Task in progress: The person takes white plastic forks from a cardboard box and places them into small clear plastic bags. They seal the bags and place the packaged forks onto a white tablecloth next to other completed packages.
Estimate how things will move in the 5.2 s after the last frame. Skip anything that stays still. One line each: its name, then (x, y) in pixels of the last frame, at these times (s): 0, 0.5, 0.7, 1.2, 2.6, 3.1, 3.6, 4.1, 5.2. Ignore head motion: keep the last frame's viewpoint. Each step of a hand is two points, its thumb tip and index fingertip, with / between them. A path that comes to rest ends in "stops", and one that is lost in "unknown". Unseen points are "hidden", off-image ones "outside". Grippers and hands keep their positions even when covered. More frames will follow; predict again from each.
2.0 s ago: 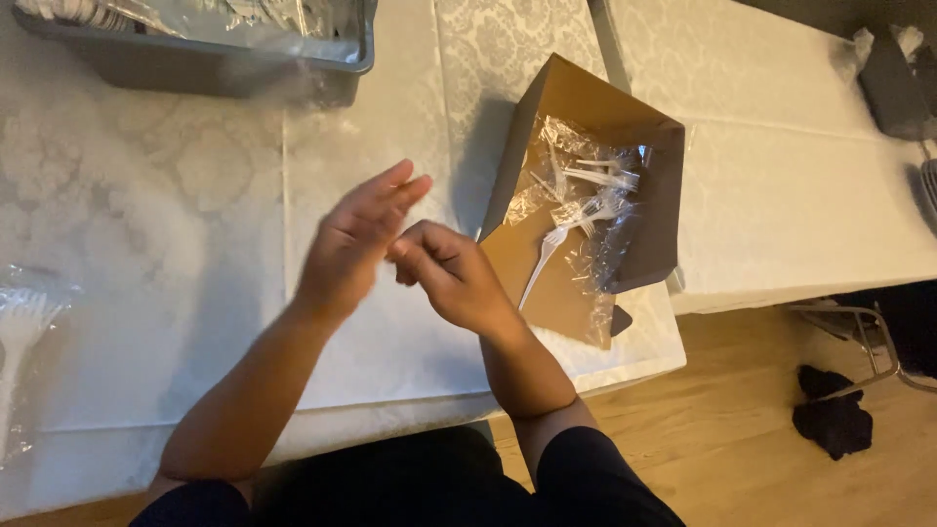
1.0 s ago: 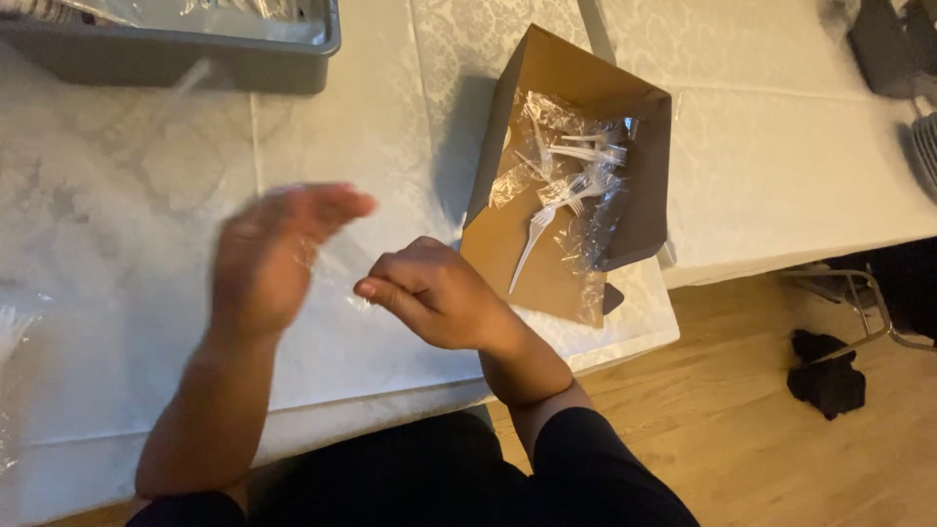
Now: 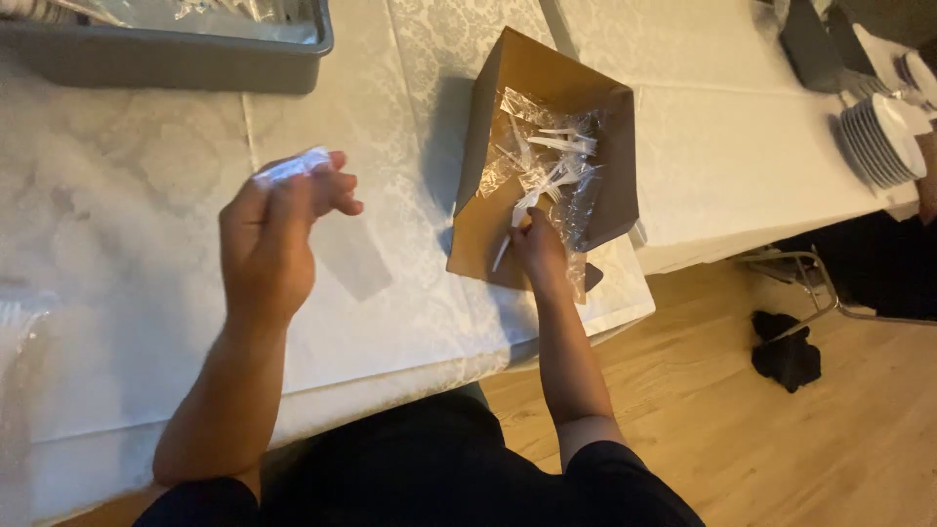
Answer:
small clear plastic bag: (315, 205) (314, 213) (292, 214) (373, 252) (383, 266) (378, 272) (348, 310) (351, 310) (394, 297)
white plastic fork: (514, 227) (543, 234) (570, 217) (421, 289) (596, 194) (507, 196) (330, 292) (311, 323) (361, 322)
left hand: (299, 175)/(332, 167) (316, 197)/(328, 189) (294, 187)/(321, 200) (344, 211)/(380, 206) (406, 262)/(417, 250) (402, 263)/(419, 237) (374, 256)/(398, 271) (345, 239)/(393, 255) (400, 278)/(420, 264)
right hand: (517, 228)/(527, 211) (551, 237)/(560, 218) (573, 218)/(572, 210) (388, 292)/(395, 285) (646, 193)/(668, 157) (528, 177)/(548, 152) (414, 235)/(414, 208) (374, 262)/(387, 231) (449, 229)/(448, 229)

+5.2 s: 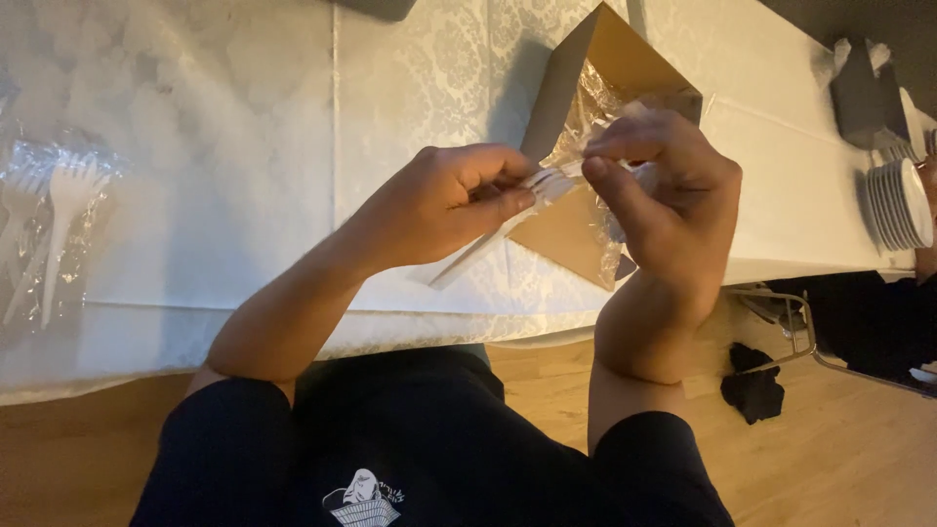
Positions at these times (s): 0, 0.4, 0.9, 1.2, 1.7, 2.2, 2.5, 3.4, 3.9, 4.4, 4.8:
small clear plastic bag: (512, 217) (511, 186) (485, 178) (488, 189) (489, 250) (487, 233) (483, 234) (542, 189) (538, 210) (545, 224) hidden
white plastic fork: (507, 222) (501, 192) (478, 193) (482, 208) (480, 261) (477, 244) (474, 246) hidden hidden hidden hidden
left hand: (528, 197)/(544, 189) (533, 179)/(543, 185) (506, 118)/(503, 151) (507, 122)/(512, 148) (529, 172)/(511, 212) (524, 155)/(536, 177) (532, 163)/(526, 183) (539, 193)/(541, 167) (528, 197)/(538, 188) (547, 215)/(551, 201) (344, 168)/(355, 143)
right hand: (586, 160)/(588, 158) (584, 158)/(656, 74) (450, 258)/(441, 252) (458, 292)/(463, 271) (545, 173)/(560, 157) (566, 170)/(559, 160) (540, 172)/(551, 165) (569, 197)/(573, 193) (552, 228)/(573, 174) (568, 220)/(566, 203) (560, 242)/(550, 249)

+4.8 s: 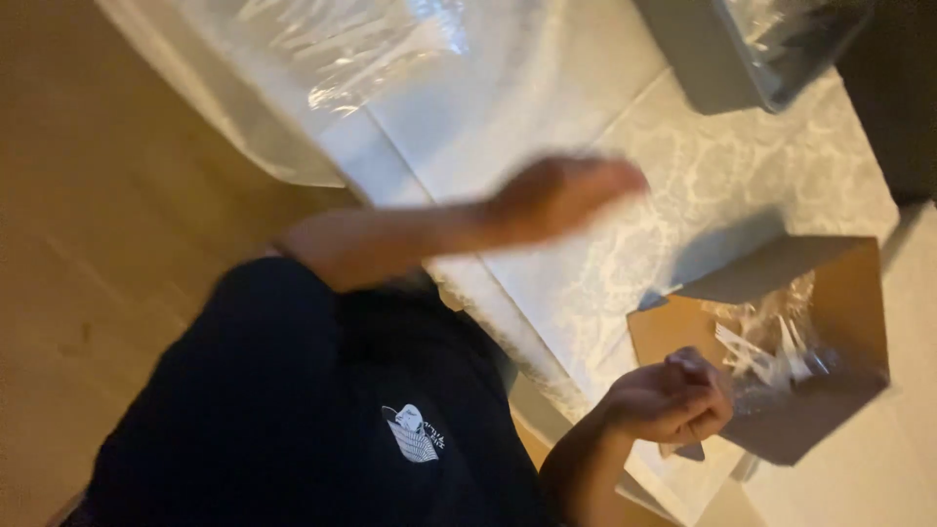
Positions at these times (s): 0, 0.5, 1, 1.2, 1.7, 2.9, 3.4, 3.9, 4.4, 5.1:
small clear plastic bag: hidden hidden (782, 404) (758, 403) (815, 428) (625, 204) (626, 200) (607, 195) (614, 151) (609, 181)
white plastic fork: hidden hidden hidden hidden hidden (786, 312) (786, 312) (786, 312) (769, 312) (749, 311)
right hand: (707, 389)/(693, 386) (627, 357)/(634, 353) (734, 376)/(760, 378) (712, 400)/(740, 408) (776, 427)/(791, 421) (612, 237)/(605, 230) (603, 234)/(597, 255) (593, 247)/(591, 264) (782, 330)/(768, 334) (766, 306)/(759, 309)

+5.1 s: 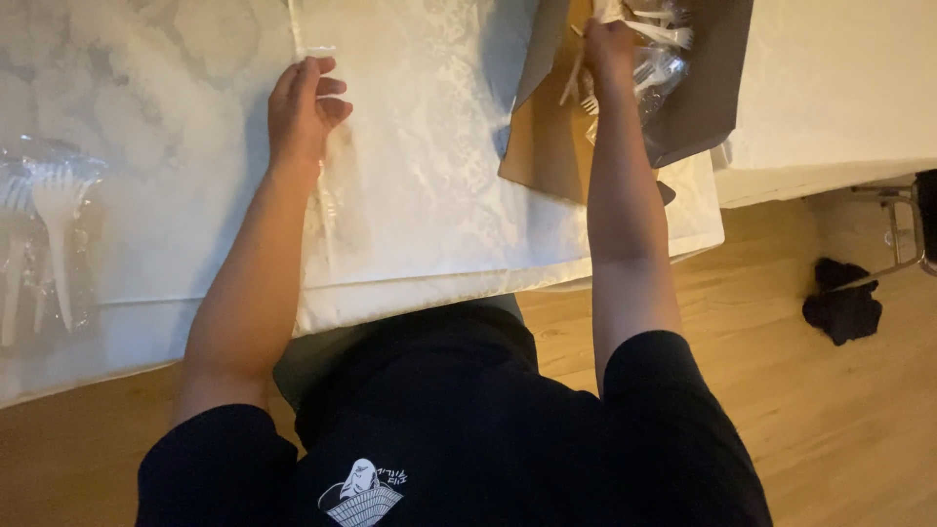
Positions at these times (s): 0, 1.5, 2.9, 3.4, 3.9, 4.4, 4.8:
small clear plastic bag: (325, 124) (373, 146) (393, 158) (388, 144) (378, 171) (382, 176) (371, 136)
white plastic fork: (586, 51) (431, 82) (397, 146) (385, 147) (378, 172) (380, 181) (376, 153)
left hand: (313, 63)/(333, 67) (379, 99)/(389, 117) (402, 128)/(406, 143) (405, 131)/(405, 117) (405, 133)/(406, 125) (411, 133)/(411, 129) (371, 99)/(367, 95)
right hand: (593, 30)/(591, 39) (412, 108)/(410, 87) (417, 114)/(419, 92) (413, 109)/(422, 97) (402, 126)/(406, 120) (413, 112)/(415, 101) (377, 156)/(379, 122)

